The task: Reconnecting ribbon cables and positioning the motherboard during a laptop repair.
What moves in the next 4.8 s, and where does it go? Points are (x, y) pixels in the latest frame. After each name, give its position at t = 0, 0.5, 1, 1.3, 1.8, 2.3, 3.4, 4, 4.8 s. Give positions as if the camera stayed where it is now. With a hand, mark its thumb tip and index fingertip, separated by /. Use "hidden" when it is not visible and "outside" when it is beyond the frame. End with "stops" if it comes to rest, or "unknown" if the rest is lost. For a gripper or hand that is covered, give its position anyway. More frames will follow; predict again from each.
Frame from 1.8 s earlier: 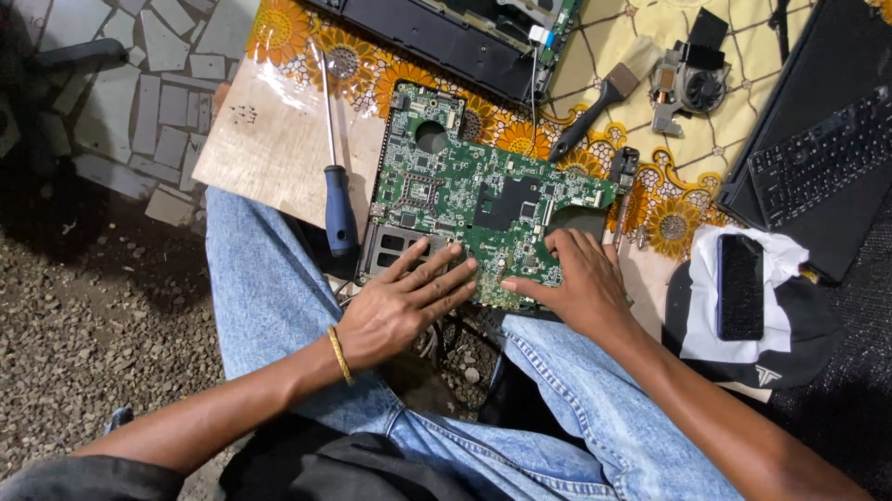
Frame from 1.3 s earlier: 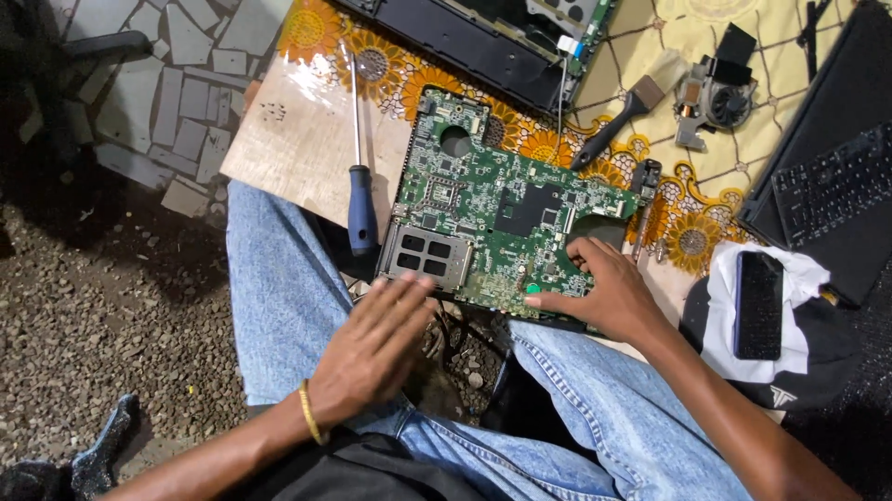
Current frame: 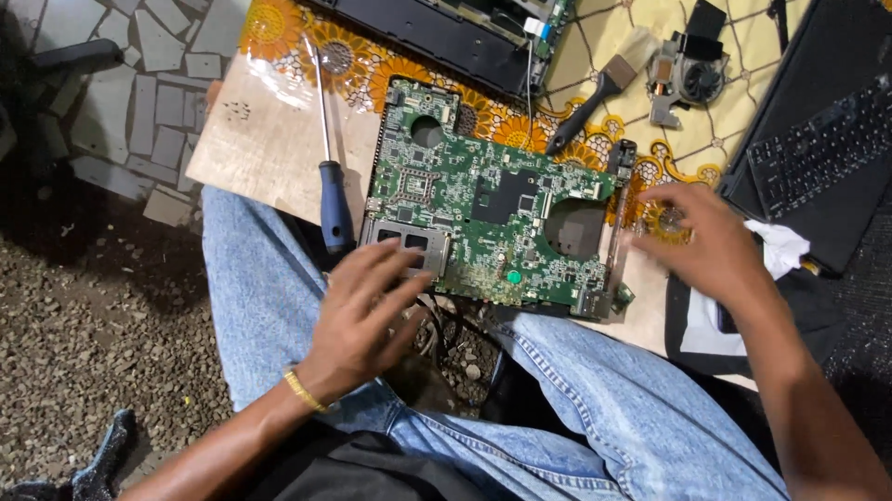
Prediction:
thin grey cable: (530, 102) (530, 102) (530, 102) (530, 102) (530, 102) (530, 102) (526, 110) (543, 108) (555, 118)
left hand: (428, 306)/(436, 273) (554, 325)/(585, 289) (555, 319)/(585, 291) (573, 262)/(590, 208) (562, 259)/(561, 187) (558, 277)/(561, 195) (496, 178)/(496, 149) (511, 172)/(505, 157) (513, 174)/(505, 156)
right hand: (625, 242)/(643, 205) (615, 227)/(619, 230) (614, 230)/(618, 237) (611, 229)/(616, 233) (608, 233)/(613, 240) (610, 231)/(613, 239) (524, 145)/(529, 135) (549, 154)/(549, 157) (567, 170)/(570, 173)

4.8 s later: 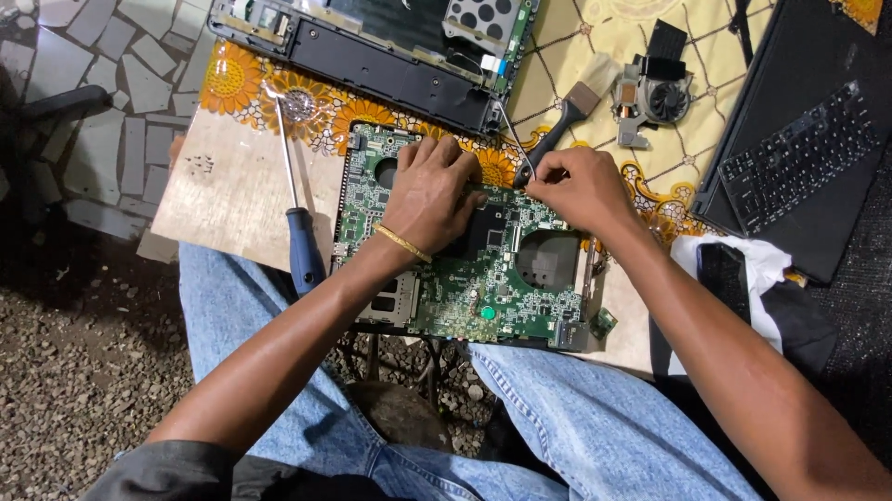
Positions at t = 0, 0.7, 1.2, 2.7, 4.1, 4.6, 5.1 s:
left hand: (480, 199)/(470, 182) (481, 197)/(476, 184) (479, 193)/(481, 186) (479, 270)/(498, 205) (443, 349)/(478, 297) (457, 349)/(480, 305) (459, 360)/(486, 302)
right hand: (537, 191)/(541, 194) (535, 187)/(548, 194) (541, 188)/(551, 194) (463, 304)/(499, 232) (507, 298)/(504, 227) (534, 291)/(530, 277) (507, 284)/(525, 313)

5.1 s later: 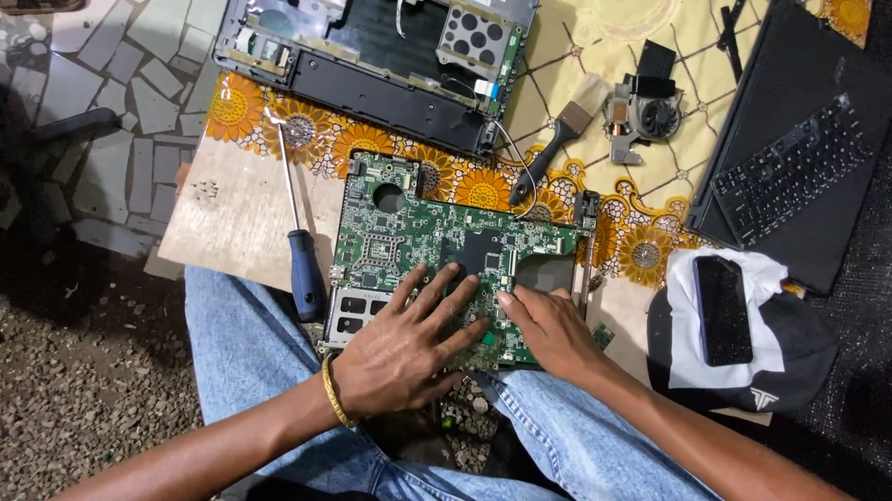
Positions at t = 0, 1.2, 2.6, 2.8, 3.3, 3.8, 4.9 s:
green laptop motherboard: (457, 263) (459, 268) (559, 245) (562, 237) (563, 232) (563, 237) (504, 231)
left hand: (460, 375)/(485, 317) (451, 370)/(483, 330) (516, 263)/(511, 250) (531, 261)/(515, 247) (530, 250)/(522, 232) (537, 257)/(526, 236) (543, 293)/(497, 283)
right hand: (507, 298)/(526, 326) (513, 295)/(534, 319) (519, 265)/(521, 268) (502, 262)/(511, 264) (486, 238)/(500, 242) (500, 241)/(515, 243) (543, 280)/(548, 237)

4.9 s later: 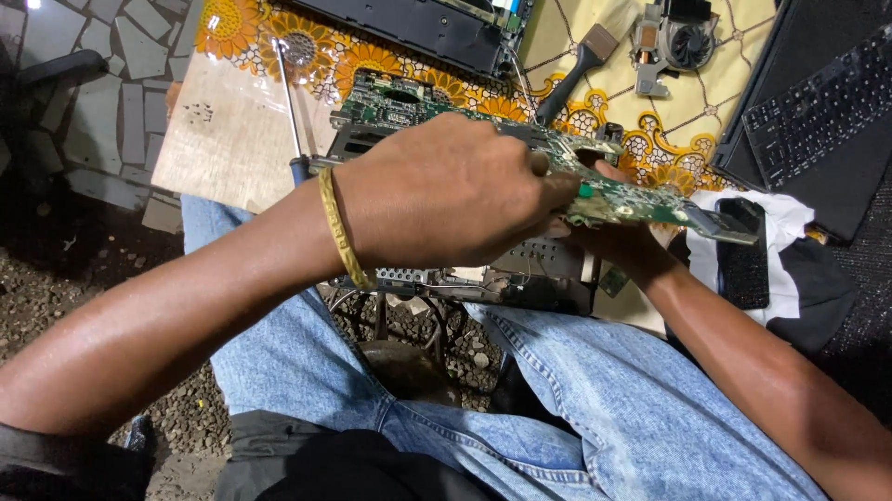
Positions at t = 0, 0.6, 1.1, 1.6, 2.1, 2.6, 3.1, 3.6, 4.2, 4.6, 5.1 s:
green laptop motherboard: (523, 153) (528, 151) (528, 152) (527, 151) (491, 176) (468, 205) (464, 207) stops
left hand: (565, 215)/(515, 208) (553, 206)/(528, 188) (554, 208)/(525, 188) (556, 203)/(524, 193) (537, 250)/(540, 208) (450, 306)/(489, 271) (446, 300)/(484, 273) (452, 304)/(483, 274) stops
right hand: (557, 224)/(563, 180) (545, 202)/(547, 198) (546, 208)/(542, 204) (555, 216)/(568, 220) (601, 200)/(596, 176) (580, 224)/(585, 207) (591, 228)/(582, 229) (567, 222)/(560, 215) (546, 231)/(528, 202) (547, 237)/(531, 232) (528, 244)/(525, 269)

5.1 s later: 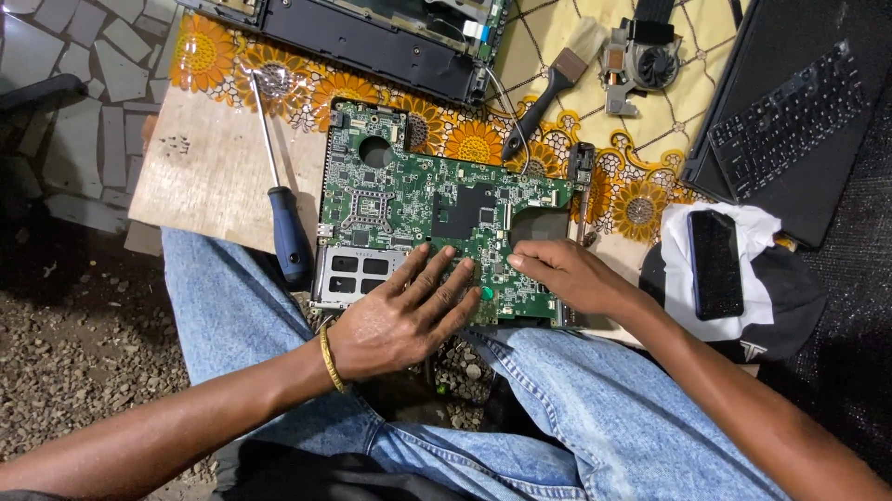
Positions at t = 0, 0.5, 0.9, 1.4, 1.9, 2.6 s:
left hand: (442, 318)/(477, 290) (451, 319)/(475, 292) (451, 322)/(475, 295) (447, 322)/(477, 300) (454, 328)/(482, 310) (451, 319)/(475, 307)
right hand: (517, 255)/(514, 279) (547, 188)/(548, 179) (518, 163)/(520, 156) (522, 161)/(525, 152) (526, 154)/(524, 147) (523, 154)/(525, 144)

